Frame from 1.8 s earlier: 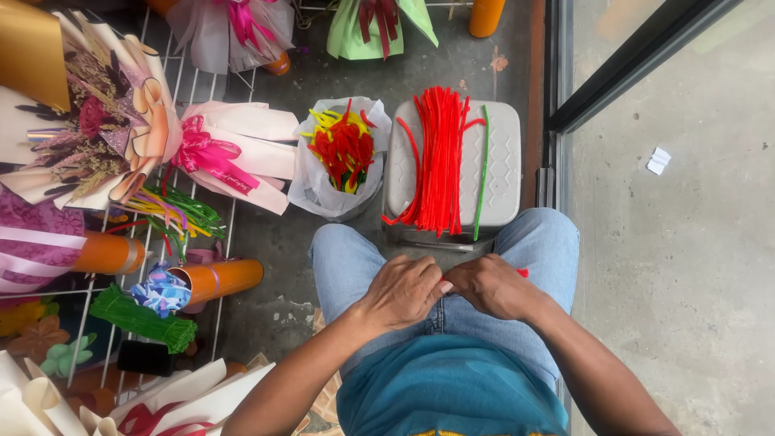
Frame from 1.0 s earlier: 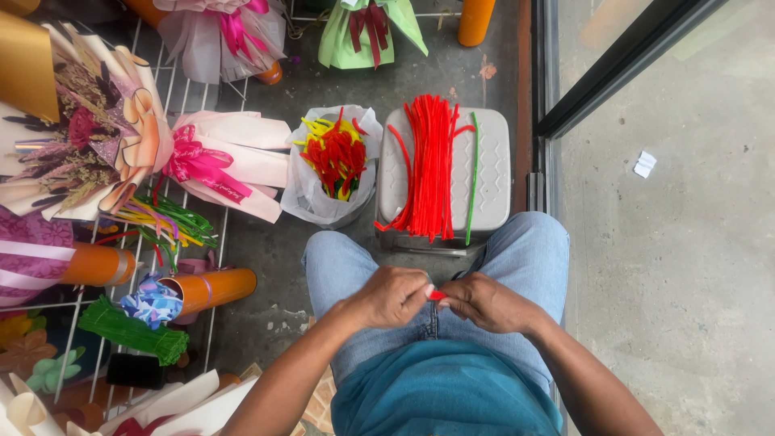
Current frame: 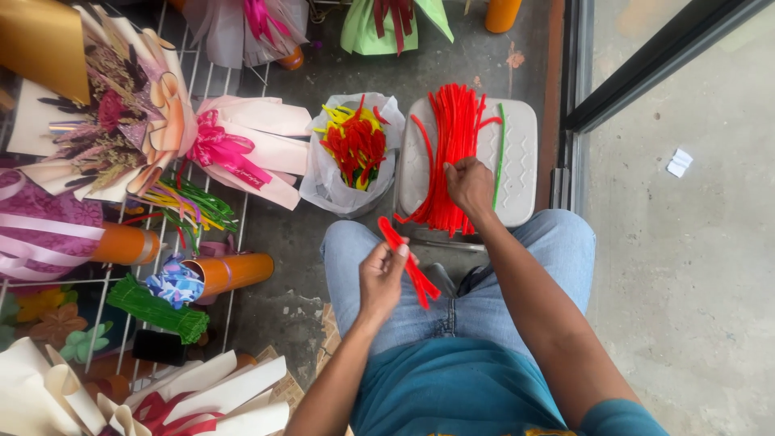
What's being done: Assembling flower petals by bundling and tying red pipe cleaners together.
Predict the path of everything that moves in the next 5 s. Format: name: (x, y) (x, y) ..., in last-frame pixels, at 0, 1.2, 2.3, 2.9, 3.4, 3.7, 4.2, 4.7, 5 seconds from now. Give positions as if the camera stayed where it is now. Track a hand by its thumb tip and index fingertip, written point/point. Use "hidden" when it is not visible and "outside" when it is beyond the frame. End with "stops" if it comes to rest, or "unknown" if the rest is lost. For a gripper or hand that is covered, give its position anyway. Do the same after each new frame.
folded red pipe cleaner bundle: (408, 262) (438, 236) (454, 251) (452, 252) (455, 250) (454, 249) (426, 241) (420, 243) (445, 249)
single red pipe cleaner: hidden (472, 209) (475, 209) (468, 221) (483, 224) (483, 222) (513, 180) (490, 176) (490, 173)
left hand: (405, 249)/(407, 241) (438, 225)/(440, 215) (450, 245)/(454, 243) (450, 253)/(453, 255) (437, 234)/(444, 226) (451, 241)/(455, 235) (419, 234)/(425, 232) (415, 236)/(420, 235) (439, 233)/(444, 234)
right hand: (447, 166)/(454, 170) (451, 227)/(450, 218) (453, 232)/(455, 228) (444, 240)/(449, 237) (457, 249)/(459, 248) (456, 235)/(456, 237) (491, 193)/(487, 194) (482, 186)/(492, 170) (446, 224)/(433, 222)

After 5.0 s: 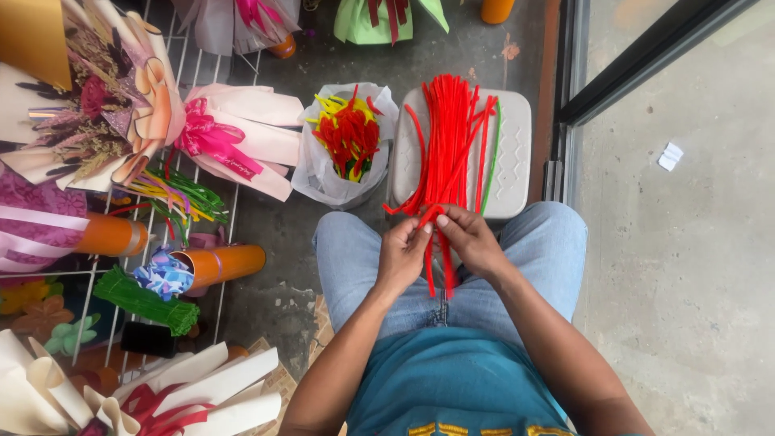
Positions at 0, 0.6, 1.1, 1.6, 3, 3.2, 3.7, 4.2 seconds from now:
folded red pipe cleaner bundle: (436, 240) (440, 243) (464, 240) (448, 237) (471, 222) (470, 222) (459, 230) (455, 225)
left hand: (430, 224)/(434, 224) (434, 226)/(443, 228) (409, 218)/(420, 213) (441, 234)/(445, 242) (434, 258)/(445, 250) (434, 268)/(443, 263) (460, 239)/(462, 232) (450, 230)/(457, 220)
right hand: (437, 214)/(424, 213) (439, 205)/(425, 204) (521, 180)/(510, 179) (448, 210)/(444, 209) (492, 199)/(487, 197) (487, 200)/(482, 199) (456, 225)/(454, 215) (458, 212)/(452, 213)

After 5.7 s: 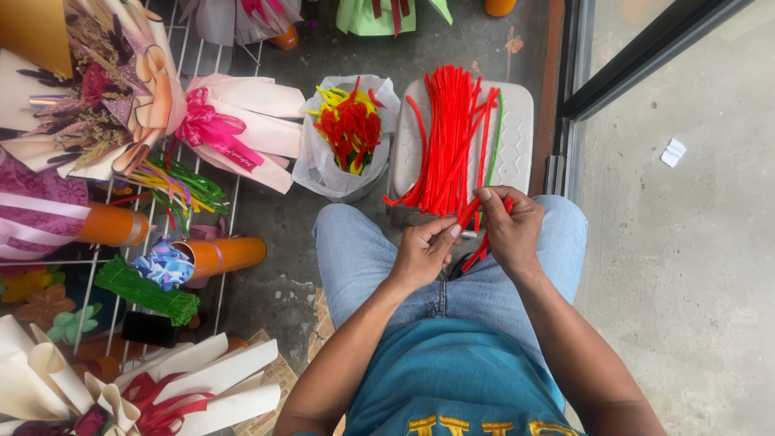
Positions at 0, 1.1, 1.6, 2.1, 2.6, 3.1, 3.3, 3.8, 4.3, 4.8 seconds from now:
folded red pipe cleaner bundle: (471, 211) (467, 235) (454, 241) (444, 228) (442, 225) (445, 241) (445, 244) (445, 244) (443, 245) (459, 230)
left hand: (459, 228)/(464, 219) (442, 237)/(443, 243) (446, 231)/(452, 233) (442, 223)/(445, 219) (436, 217)/(436, 215) (441, 229)/(441, 239) (440, 242)/(440, 248) (438, 243)/(437, 247) (432, 236)/(433, 241) (442, 226)/(444, 229)
right hand: (484, 189)/(478, 192) (458, 238)/(456, 235) (454, 214)/(452, 215) (448, 213)/(442, 210) (446, 225)/(444, 249) (448, 246)/(453, 270) (453, 245)/(457, 270) (453, 244)/(459, 269) (451, 246)/(453, 275) (450, 247)/(458, 207)

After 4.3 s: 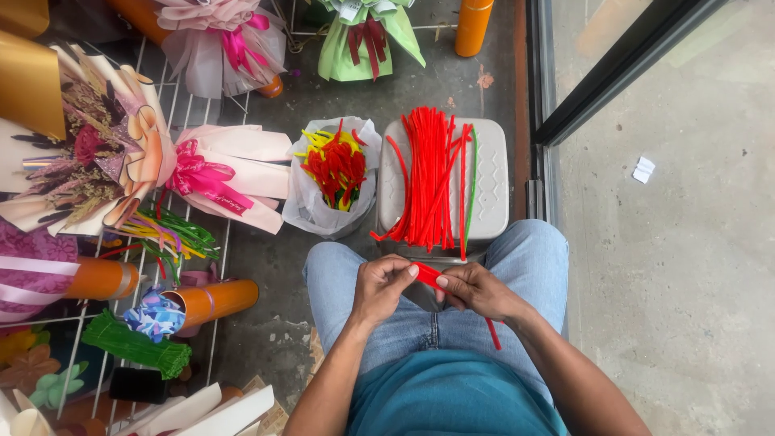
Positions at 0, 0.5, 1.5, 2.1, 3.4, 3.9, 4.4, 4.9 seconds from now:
folded red pipe cleaner bundle: (429, 276) (443, 261) (437, 293) (435, 299) (441, 263) (440, 263) (441, 270) (438, 255)
left hand: (417, 268)/(418, 273) (426, 258)/(428, 261) (427, 288)/(420, 298) (429, 287)/(416, 302) (443, 269)/(441, 269) (442, 264)/(445, 263) (442, 269)/(445, 266) (427, 268)/(430, 275)
right hand: (436, 276)/(441, 305) (436, 278)/(440, 238) (435, 296)/(449, 310) (436, 307)/(448, 327) (445, 240)/(442, 227) (447, 246)/(440, 243) (440, 247)/(434, 246) (452, 243)/(461, 215)

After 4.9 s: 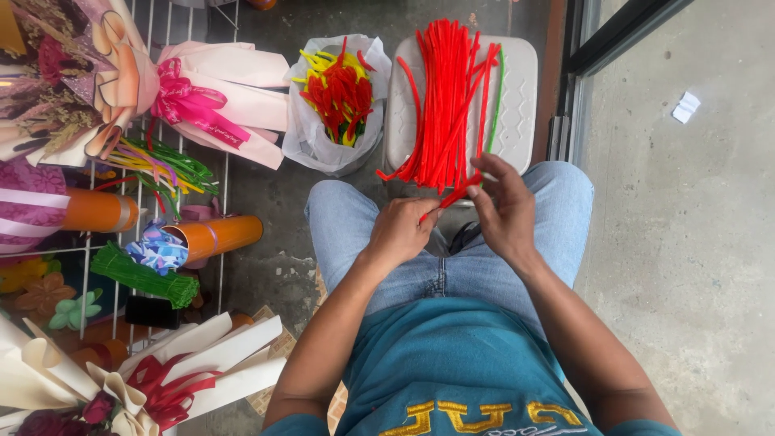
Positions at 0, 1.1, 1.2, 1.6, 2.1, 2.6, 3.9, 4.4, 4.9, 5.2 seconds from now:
folded red pipe cleaner bundle: (451, 199) (446, 206) (446, 204) (445, 204) (445, 206) (446, 206) (417, 232) (419, 235) (425, 240) (432, 241)
left hand: (438, 212)/(441, 219) (449, 201)/(451, 198) (449, 197)/(451, 195) (444, 196)/(447, 196) (450, 194)/(450, 194) (452, 207)/(448, 207) (434, 226)/(436, 225) (438, 230)/(440, 229) (442, 233)/(442, 236) (461, 262)/(442, 264)
right hand: (467, 186)/(481, 154) (450, 195)/(442, 193) (451, 195)/(443, 194) (446, 198)/(438, 199) (446, 205)/(439, 206) (451, 213)/(456, 230) (437, 235)/(437, 222) (446, 236)/(456, 242) (453, 239)/(461, 250) (452, 266)/(464, 281)

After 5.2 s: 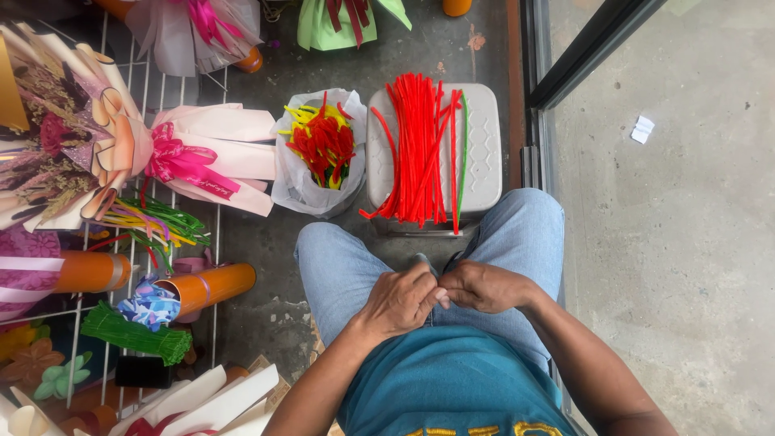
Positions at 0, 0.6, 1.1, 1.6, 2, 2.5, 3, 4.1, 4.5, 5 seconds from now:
folded red pipe cleaner bundle: (415, 273) (429, 274) (424, 252) (424, 245) (426, 246) (427, 260) (415, 260) (385, 239) (416, 215) (414, 236)
single red pipe cleaner: (454, 161) (454, 161) (454, 161) (454, 161) (454, 161) (454, 161) (454, 161) (471, 140) (415, 221) (412, 230)
left hand: (443, 290)/(426, 294) (432, 267)/(414, 278) (423, 244)/(424, 243) (422, 244)/(426, 239) (422, 251)/(430, 248) (422, 262)/(426, 264) (410, 267)/(415, 278) (380, 247)/(387, 251) (411, 216)/(418, 220) (416, 241)/(421, 240)
right hand: (435, 295)/(449, 308) (433, 273)/(439, 296) (432, 255)/(426, 249) (435, 252)/(429, 248) (431, 250)/(433, 250) (425, 254)/(429, 252) (422, 260)/(423, 260) (470, 146)/(468, 148) (427, 223)/(423, 226) (429, 234)/(426, 228)

